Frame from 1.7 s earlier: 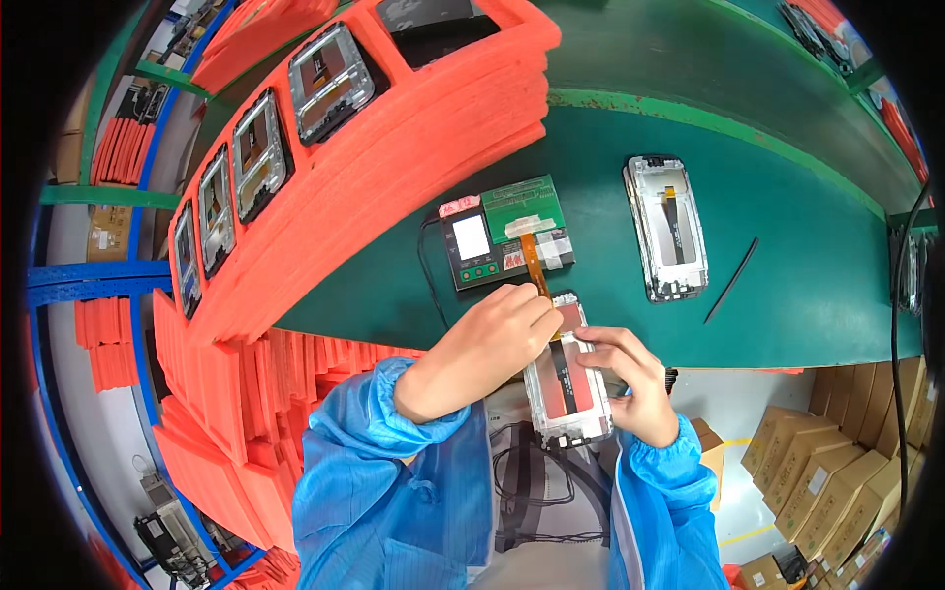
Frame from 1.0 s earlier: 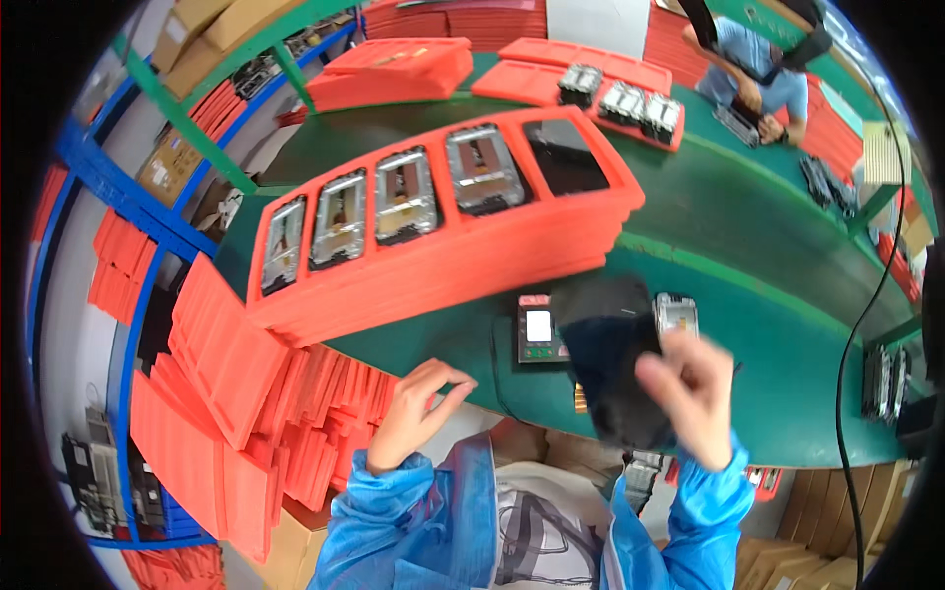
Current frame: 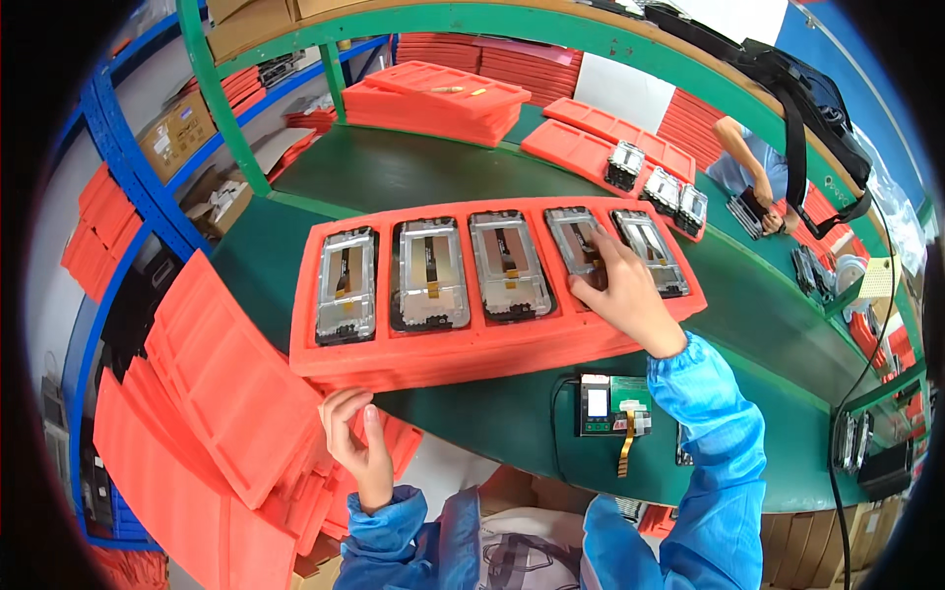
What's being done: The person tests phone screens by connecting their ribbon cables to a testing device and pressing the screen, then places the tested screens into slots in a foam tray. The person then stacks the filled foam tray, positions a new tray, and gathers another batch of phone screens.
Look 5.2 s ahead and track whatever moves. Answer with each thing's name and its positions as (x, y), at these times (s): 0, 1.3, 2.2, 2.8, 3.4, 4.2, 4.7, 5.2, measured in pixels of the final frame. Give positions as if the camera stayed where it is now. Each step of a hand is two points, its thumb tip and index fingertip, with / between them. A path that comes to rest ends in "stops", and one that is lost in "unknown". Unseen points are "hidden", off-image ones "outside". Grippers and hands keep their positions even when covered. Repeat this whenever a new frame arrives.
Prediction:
phone screen with metal back: (651, 252) (626, 262) (619, 264) (654, 256) (642, 263) (630, 263) (623, 271) (488, 217)
stack of red foam trays filled with screens: (495, 295) (475, 291) (468, 288) (494, 281) (488, 282) (479, 281) (464, 281) (365, 257)
empty red foam tray: (229, 376) (229, 376) (229, 376) (168, 384) (217, 363) (207, 389) (224, 392) (212, 381)
left hand: (363, 408)/(365, 399) (352, 383)/(339, 364) (287, 306)/(270, 290) (224, 445)/(210, 452) (261, 306)/(266, 294) (278, 348)/(262, 330) (301, 451)/(272, 424) (281, 448)/(252, 423)
right hand: (572, 279)/(595, 233) (680, 286)/(641, 285) (679, 280)/(641, 279) (680, 309)/(650, 314) (666, 314)/(641, 316) (657, 312)/(633, 312) (651, 325)/(626, 326) (537, 256)/(513, 259)

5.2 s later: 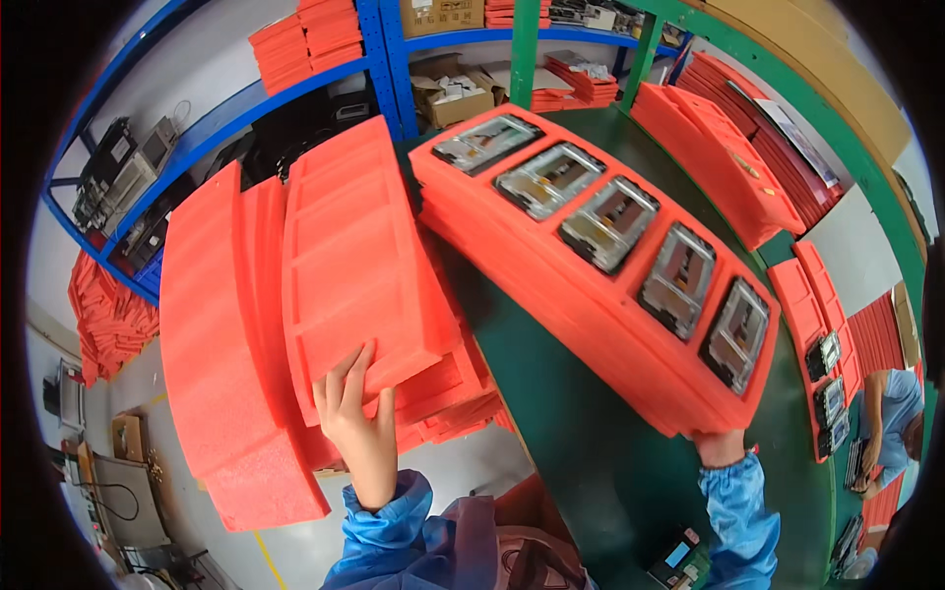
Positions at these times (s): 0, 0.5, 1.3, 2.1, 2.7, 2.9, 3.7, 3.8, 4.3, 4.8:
phone screen with metal back: (737, 333) (664, 234) (658, 205) stops
stack of red foam trays filled with screens: (598, 265) (548, 204) (544, 176) stops
empty red foam tray: (357, 268) (365, 260) (566, 389) (628, 402) (629, 400) (652, 415) (650, 423) stops
left hand: (382, 391)/(372, 347) (391, 387)/(383, 344) (692, 490)/(728, 456) (614, 501)/(637, 473) (602, 467)/(608, 452) (613, 472)/(621, 453) (603, 518)/(606, 494) (600, 517)/(603, 494) (595, 522)/(603, 503) (601, 509)/(616, 484)
right hand: (735, 392)/(711, 374) (684, 275)/(656, 250) (763, 448)/(743, 431) (730, 473)/(734, 462) (712, 492)/(735, 474) (734, 531)/(754, 511) (829, 443)/(813, 450) (828, 437)/(815, 443) (837, 427)/(829, 428) (839, 431)/(829, 426)

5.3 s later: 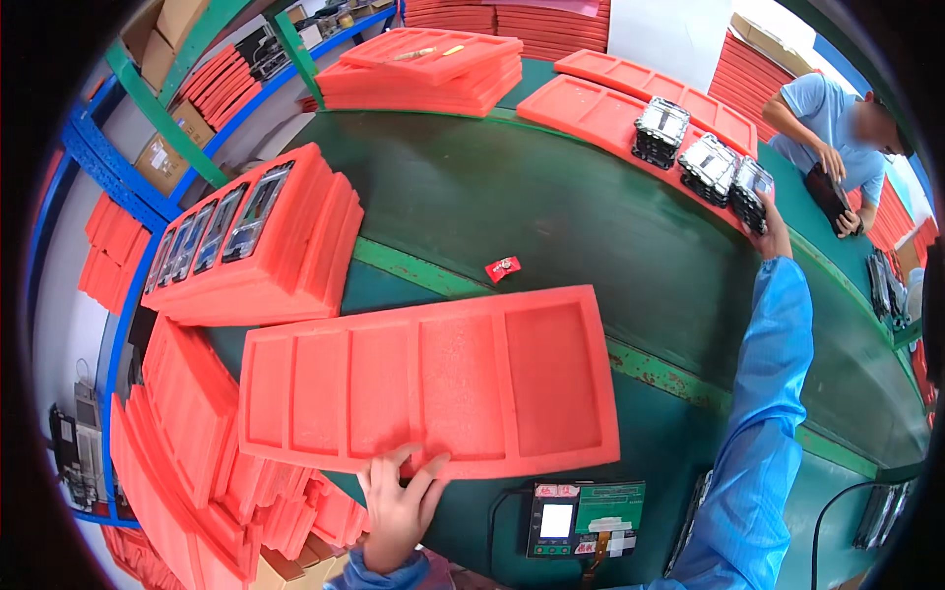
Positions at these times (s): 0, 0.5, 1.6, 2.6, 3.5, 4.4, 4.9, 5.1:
empty red foam tray: (431, 388) (370, 439) (459, 399) (405, 402) (393, 422) (393, 422) (394, 402) (400, 390)
stack of phone screens: (752, 195) (748, 191) (753, 195) (820, 487) outside outside outside outside
left hand: (445, 485)/(441, 461) (437, 481)/(425, 456) (515, 475)/(510, 444) (483, 443)/(481, 425) (453, 556)/(512, 535) (460, 578)/(494, 542) (401, 478)/(391, 457) (416, 460)/(413, 435)
right hand: (760, 190)/(754, 195) (756, 190)/(751, 195) (758, 194)/(751, 196) (845, 440)/(825, 421) outside/(546, 560) outside/(588, 556) outside/(687, 566) outside/(683, 562)

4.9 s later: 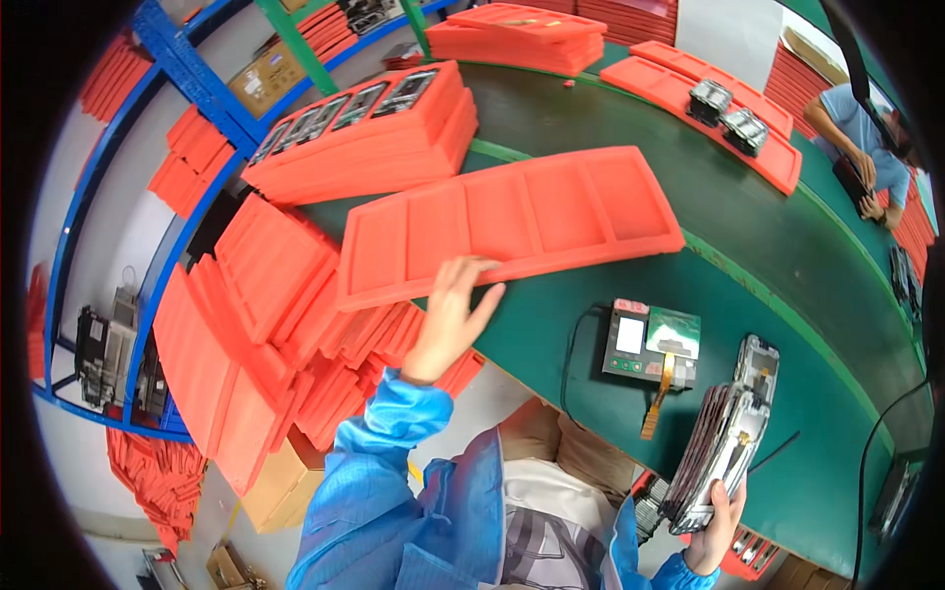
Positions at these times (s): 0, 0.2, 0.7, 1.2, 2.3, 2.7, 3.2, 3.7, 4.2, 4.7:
empty red foam tray: (506, 221) (507, 223) (514, 222) (528, 226) stops
stack of phone screens: (712, 457) (705, 456) (717, 450) (711, 441) (766, 389) stops
left hand: (498, 289)/(493, 267) (511, 281)/(515, 253) (497, 282)/(509, 255) (671, 461)/(669, 406) (763, 408)/(746, 351) (634, 421)/(641, 391) (616, 426)/(622, 405) (535, 356)/(538, 345) (517, 342)/(519, 338) (525, 331)/(528, 333)
right hand: (716, 484)/(731, 456) (712, 479)/(728, 450) (711, 476)/(732, 446) (705, 459)/(723, 429) (772, 398)/(777, 378) (783, 394)/(779, 403) (792, 390)/(785, 396) (799, 203)/(791, 218) (751, 137)/(755, 155) (736, 124)/(737, 133)

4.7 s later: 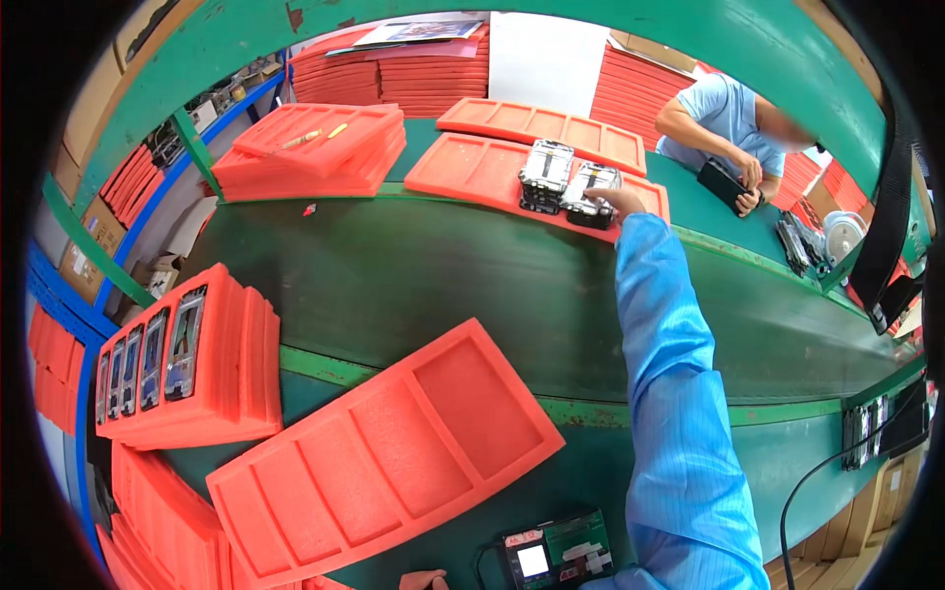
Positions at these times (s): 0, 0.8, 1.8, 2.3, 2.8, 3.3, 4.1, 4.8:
stack of phone screens: (592, 195) (729, 263) (727, 430) (731, 437) stops
stack of phone screens: (545, 176) (545, 176) (545, 176) (545, 176) (545, 176) (550, 175) (550, 164) (580, 167)
left hand: (432, 575)/(436, 572) outside (703, 492)/(678, 442) (553, 565)/(517, 520) (449, 568)/(418, 544) (446, 578)/(419, 563) (435, 564)/(412, 554) (431, 562)/(415, 553)
right hand: (586, 186)/(587, 193) (730, 250)/(717, 256) (732, 433)/(728, 421) (708, 444)/(755, 388) (711, 391)/(750, 341) (537, 177)/(580, 165) (522, 188)/(551, 151) (580, 160)/(580, 160)

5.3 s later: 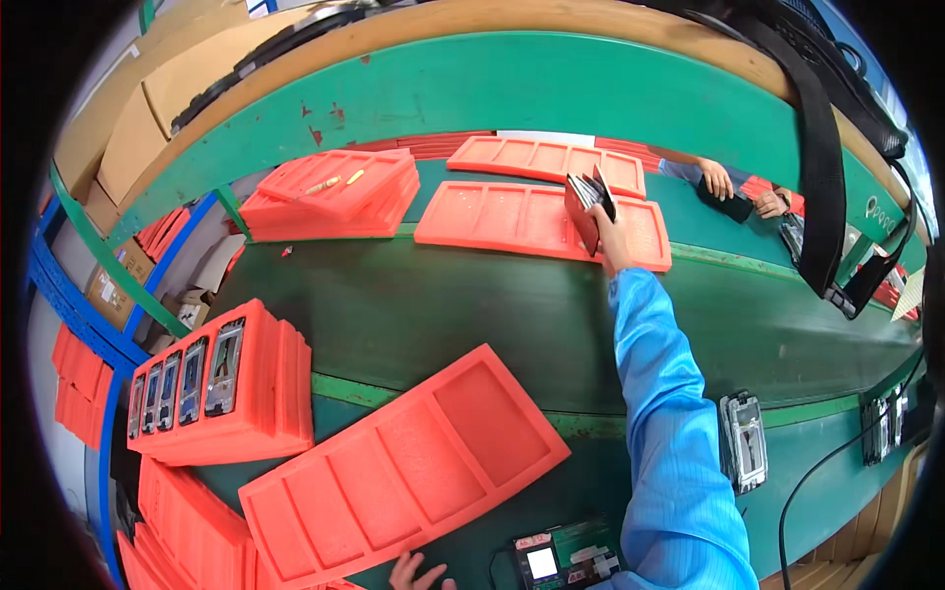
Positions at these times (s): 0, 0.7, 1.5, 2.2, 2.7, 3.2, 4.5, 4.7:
stack of phone screens: (589, 208) (581, 223) (573, 215) (552, 388) (701, 587) (816, 515) (797, 536) (793, 518)
left hand: (450, 574)/(436, 562) (584, 217)/(589, 233) (577, 224)/(586, 225) (534, 345)/(548, 321) (702, 566)/(698, 528) (821, 516)/(809, 473) (795, 548)/(787, 499) (802, 496)/(772, 461)
right hand: (592, 206)/(590, 204) (596, 203)/(586, 210) (580, 213)/(580, 219) (565, 414)/(611, 301) outside/(693, 534) (778, 531)/(807, 497) (754, 548)/(784, 521) (775, 518)/(792, 475)

